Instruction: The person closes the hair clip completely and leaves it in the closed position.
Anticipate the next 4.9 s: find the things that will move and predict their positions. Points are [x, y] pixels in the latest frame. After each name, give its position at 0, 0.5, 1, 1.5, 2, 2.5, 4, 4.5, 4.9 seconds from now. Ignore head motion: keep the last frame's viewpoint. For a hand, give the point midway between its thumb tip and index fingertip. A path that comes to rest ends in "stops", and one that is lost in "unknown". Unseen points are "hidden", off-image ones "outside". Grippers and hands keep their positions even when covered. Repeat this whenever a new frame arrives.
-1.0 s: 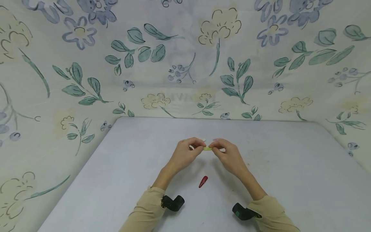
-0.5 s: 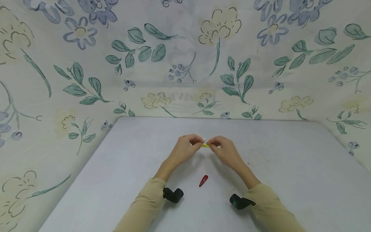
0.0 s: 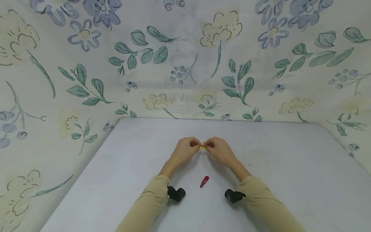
left hand: [190, 146] [188, 145] [187, 147] [187, 147] [185, 149] [186, 157] [193, 182] stops
right hand: [196, 147] [196, 147] [195, 148] [195, 148] [198, 148] [201, 155] [199, 178] stops

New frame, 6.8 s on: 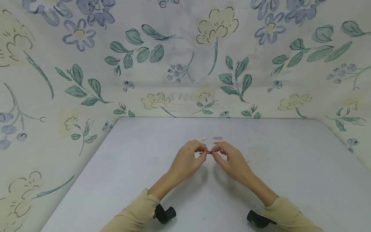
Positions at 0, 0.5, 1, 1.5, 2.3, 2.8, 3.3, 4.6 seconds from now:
red hair clip: [209, 153] [215, 146] [215, 143] [215, 144] [214, 146] stops
left hand: [196, 152] [201, 147] [201, 144] [200, 145] stops
right hand: [202, 153] [211, 145] [211, 143] [210, 145] stops

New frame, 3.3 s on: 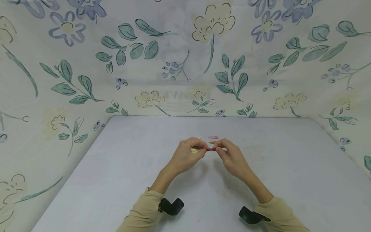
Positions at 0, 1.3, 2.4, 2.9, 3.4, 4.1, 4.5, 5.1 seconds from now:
red hair clip: [211, 150] [210, 149] [214, 147] [218, 141] [218, 137] [216, 144] [216, 148] [216, 149]
left hand: [197, 150] [198, 148] [203, 147] [206, 140] [206, 137] [203, 145] [202, 148] [202, 148]
right hand: [205, 149] [204, 146] [209, 145] [211, 142] [211, 138] [210, 146] [211, 148] [211, 149]

